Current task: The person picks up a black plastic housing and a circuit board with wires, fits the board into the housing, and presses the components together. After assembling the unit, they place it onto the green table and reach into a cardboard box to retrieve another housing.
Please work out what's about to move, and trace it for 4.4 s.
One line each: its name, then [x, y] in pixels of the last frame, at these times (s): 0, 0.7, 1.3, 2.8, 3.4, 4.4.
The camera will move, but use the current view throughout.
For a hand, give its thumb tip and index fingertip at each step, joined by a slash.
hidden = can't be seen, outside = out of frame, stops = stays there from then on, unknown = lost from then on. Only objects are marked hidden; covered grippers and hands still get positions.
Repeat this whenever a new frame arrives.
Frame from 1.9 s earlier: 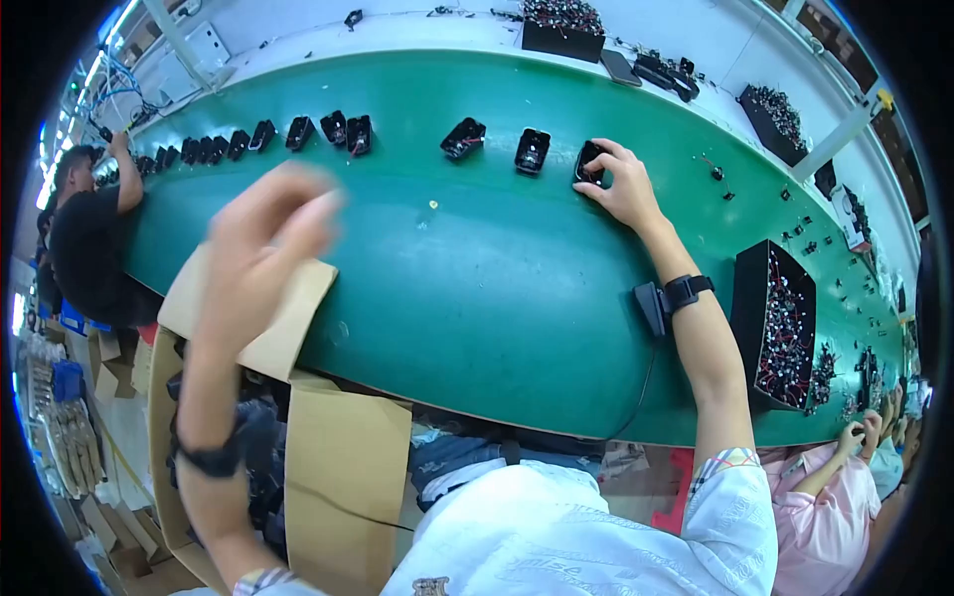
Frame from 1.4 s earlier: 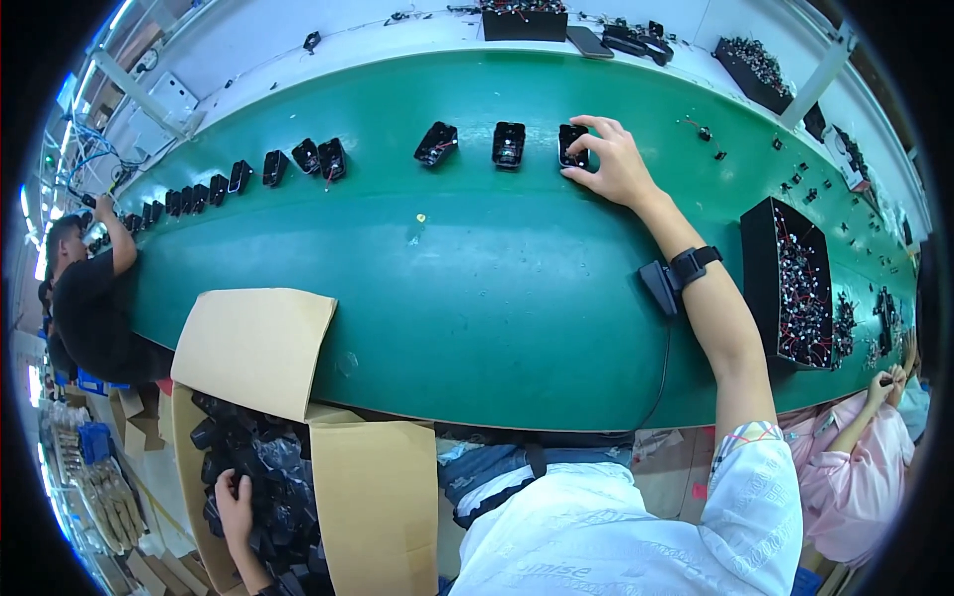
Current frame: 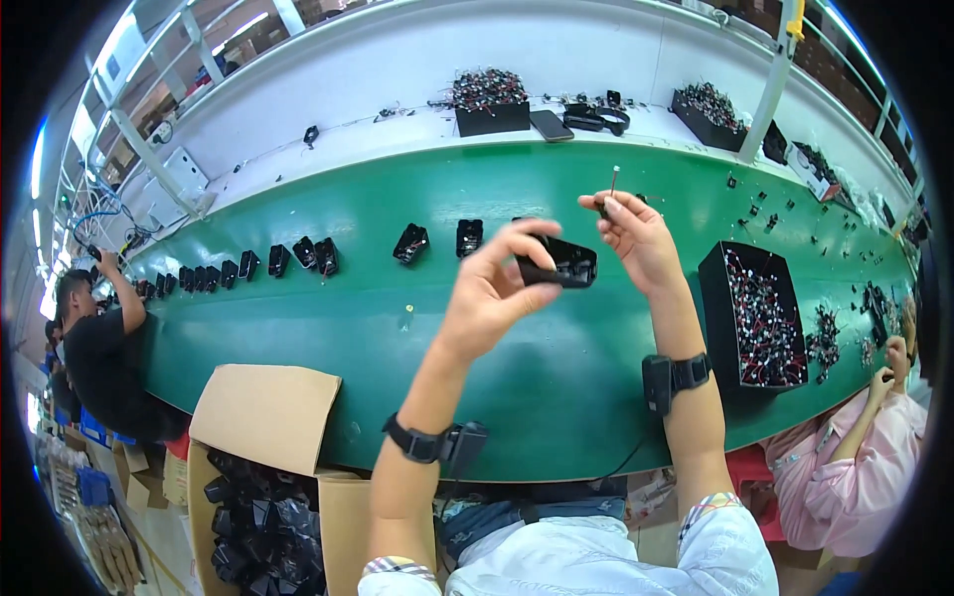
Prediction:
black plastic housing: [558, 262] [519, 290] [541, 297] [543, 290] [549, 284] [564, 232]
small circuit board with wires: [605, 209] [538, 255] [520, 291] [519, 298] hidden hidden
left hand: [557, 296]/[547, 264] [487, 296]/[520, 256] [501, 303]/[538, 269] [509, 289]/[541, 266] [525, 277]/[534, 274] [549, 284]/[555, 283]
right hand: [612, 201]/[601, 191] [557, 257]/[559, 258] [550, 299]/[544, 290] [552, 311]/[545, 293] [553, 306]/[551, 298] [563, 257]/[560, 242]

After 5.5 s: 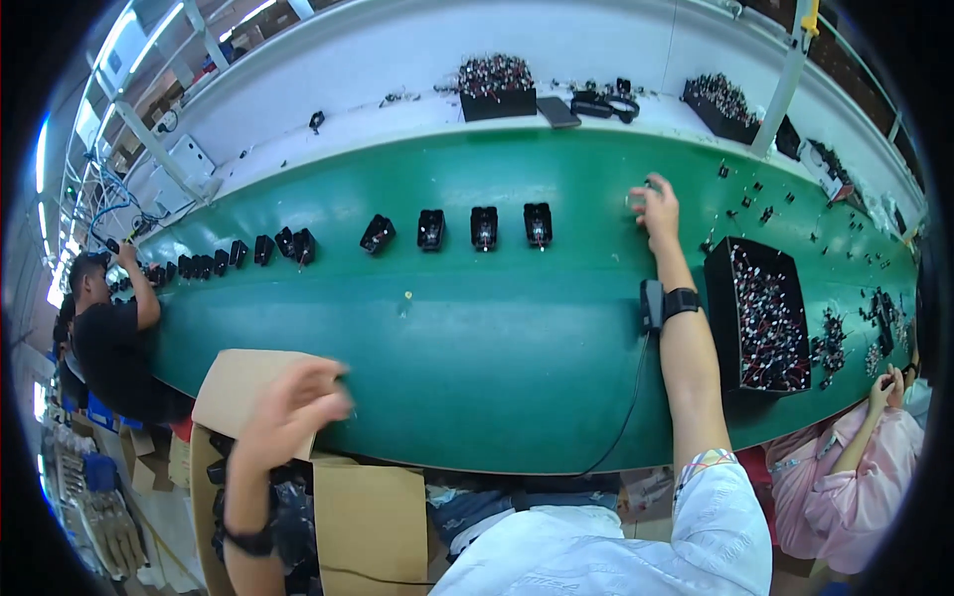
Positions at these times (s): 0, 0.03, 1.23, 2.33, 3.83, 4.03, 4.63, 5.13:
black plastic housing: hidden hidden [225, 436] [482, 277] [468, 266] [473, 270] [478, 273] [493, 263]
small circuit board with wires: [650, 185] [649, 185] hidden [504, 245] [480, 282] [477, 286] hidden hidden
left hand: [336, 398]/[342, 374] [292, 414]/[296, 391] [224, 449]/[211, 406] [467, 250]/[481, 236] [412, 239]/[464, 234] [420, 241]/[466, 238] [429, 245]/[471, 236] [474, 244]/[484, 228]
right hand: [645, 190]/[648, 174] [642, 190]/[649, 173] [509, 220]/[497, 204] [491, 252]/[487, 240] [470, 281]/[470, 272] [473, 286]/[469, 277] [484, 286]/[478, 278] [494, 271]/[491, 265]

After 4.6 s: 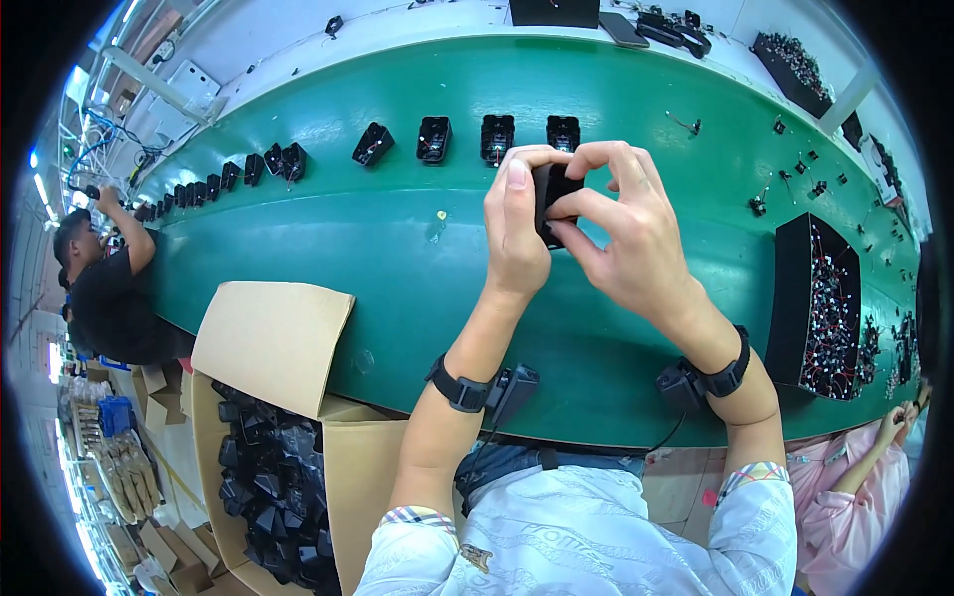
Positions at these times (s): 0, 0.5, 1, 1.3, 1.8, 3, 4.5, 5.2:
black plastic housing: [556, 203] [571, 193] [543, 190] [574, 157] [635, 144] [579, 134] stops
black plastic housing: hidden hidden hidden hidden hidden hidden [648, 198] [619, 219]
small circuit board with wires: [696, 127] [696, 127] [696, 127] [696, 127] [696, 127] hidden [697, 232] [617, 224]
left hand: [507, 162]/[558, 156] [563, 168]/[570, 149] [560, 162]/[548, 164] [529, 156]/[536, 168] [557, 185]/[553, 189] [296, 439]/[275, 417] [620, 235]/[612, 112] [529, 178]/[611, 165]
right hand: [570, 222]/[565, 213] [585, 206]/[579, 196] [584, 209]/[565, 191] [591, 196]/[591, 171] [630, 172]/[637, 153] [682, 90]/[669, 77] [670, 226]/[695, 220] [637, 221]/[648, 211]

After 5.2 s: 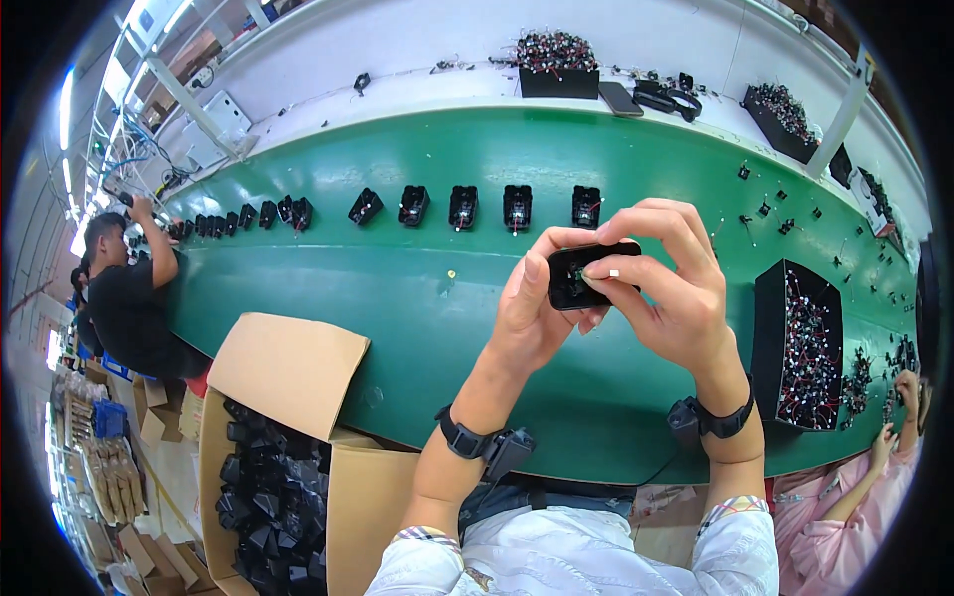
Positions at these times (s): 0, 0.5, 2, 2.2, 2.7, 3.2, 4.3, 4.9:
black plastic housing: [590, 276] [570, 247] [572, 265] [579, 272] [578, 273] [572, 277] [556, 254] [600, 210]
small circuit board with wires: [580, 277] [610, 270] [587, 279] [589, 284] [582, 292] [586, 293] hidden hidden
left hand: [522, 245]/[589, 233] [537, 254]/[571, 217] [568, 305]/[561, 214] [565, 302]/[575, 221] [549, 290]/[582, 232] [566, 300]/[564, 229] [568, 242]/[570, 246] [572, 263]/[564, 260]
right hand: [606, 276]/[610, 268] [607, 270]/[615, 261] [608, 282]/[612, 273] [606, 284]/[610, 274] [596, 294]/[601, 279] [598, 292]/[599, 282] [592, 285]/[595, 268] [613, 238]/[612, 222]

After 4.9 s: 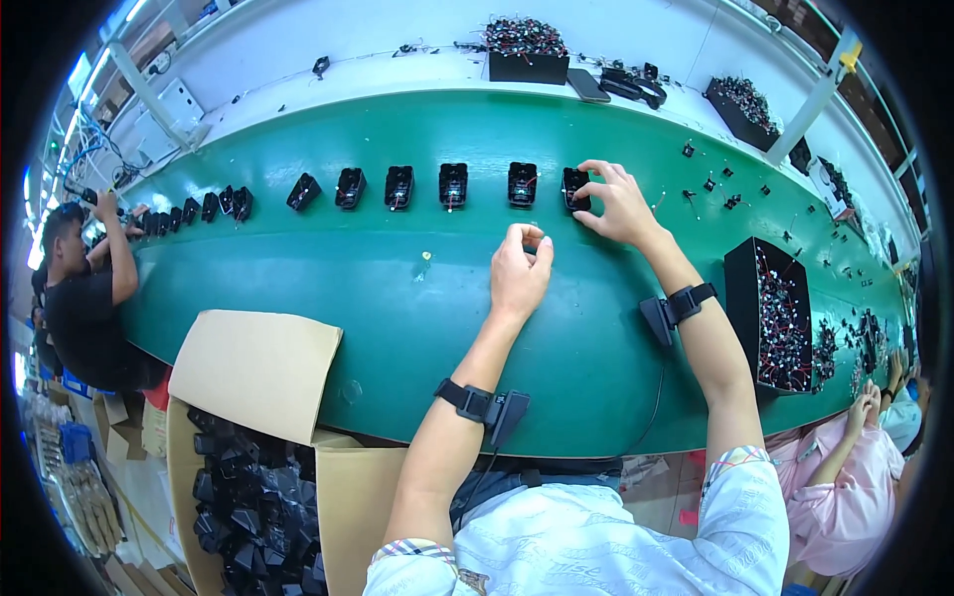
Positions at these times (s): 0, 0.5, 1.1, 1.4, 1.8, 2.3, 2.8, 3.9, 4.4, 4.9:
black plastic housing: [575, 188] [547, 189] stops
black plastic housing: hidden hidden hidden hidden [286, 437] [270, 449] [376, 335] [566, 269] [581, 261] [572, 242]
small circuit board with wires: hidden [649, 224] [639, 206] [630, 213] [613, 226] [577, 254] [582, 354] [566, 280] hidden hidden
left hand: [547, 242]/[537, 238] [547, 242]/[539, 238] [178, 479]/[180, 472] [253, 480]/[236, 466] [296, 452]/[272, 442] [286, 452]/[265, 433] [354, 362]/[364, 296] [535, 245]/[575, 237] [565, 239]/[591, 249] [551, 217]/[580, 237]
right hand: [584, 216]/[583, 200] [655, 208]/[662, 197] [645, 206]/[649, 197] [699, 194]/[697, 183] [652, 194]/[644, 186] [592, 249]/[590, 241] [596, 352]/[618, 357] [588, 285]/[583, 277] [594, 281]/[593, 268] [590, 284]/[577, 250]

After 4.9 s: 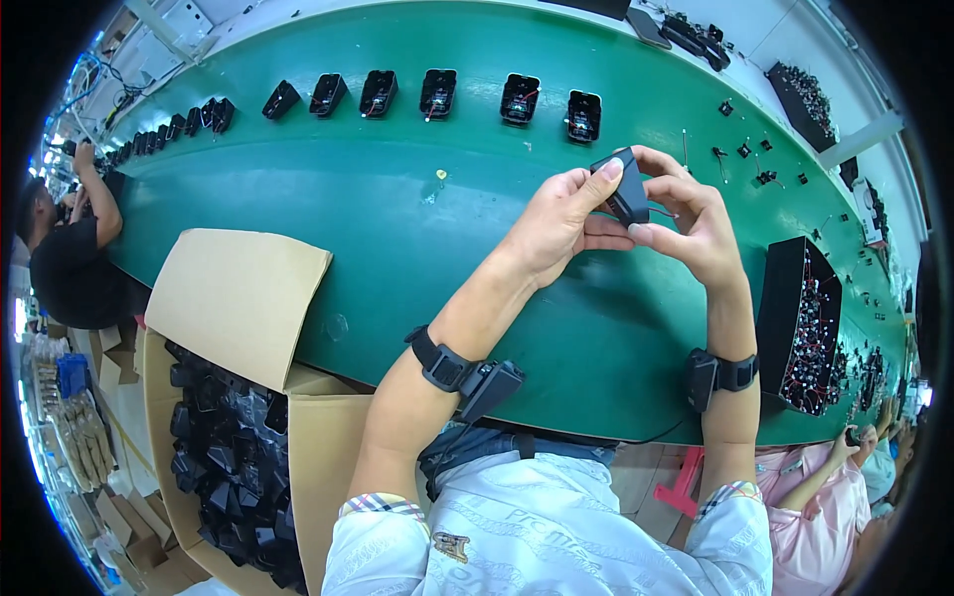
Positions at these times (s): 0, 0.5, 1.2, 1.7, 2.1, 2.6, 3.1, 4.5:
black plastic housing: [623, 189] [650, 147] [630, 131] stops
black plastic housing: hidden hidden hidden hidden hidden [291, 404] [253, 389] [630, 212]
small circuit board with wires: [686, 168] [681, 167] [674, 166] [669, 163] [585, 222] [584, 219] [582, 224] [619, 224]
left hand: [606, 154]/[630, 185] [611, 194]/[604, 202] [609, 202]/[603, 201] [414, 254]/[416, 236] [224, 413]/[220, 404] [303, 431]/[278, 381] [261, 411]/[258, 377] [608, 222]/[641, 142]
right hand: [638, 243]/[627, 200] [652, 173]/[659, 154] [675, 168]/[688, 158] [677, 173]/[676, 165] [605, 223]/[605, 218] [599, 219]/[592, 215] [599, 226]/[600, 216] [648, 242]/[653, 225]

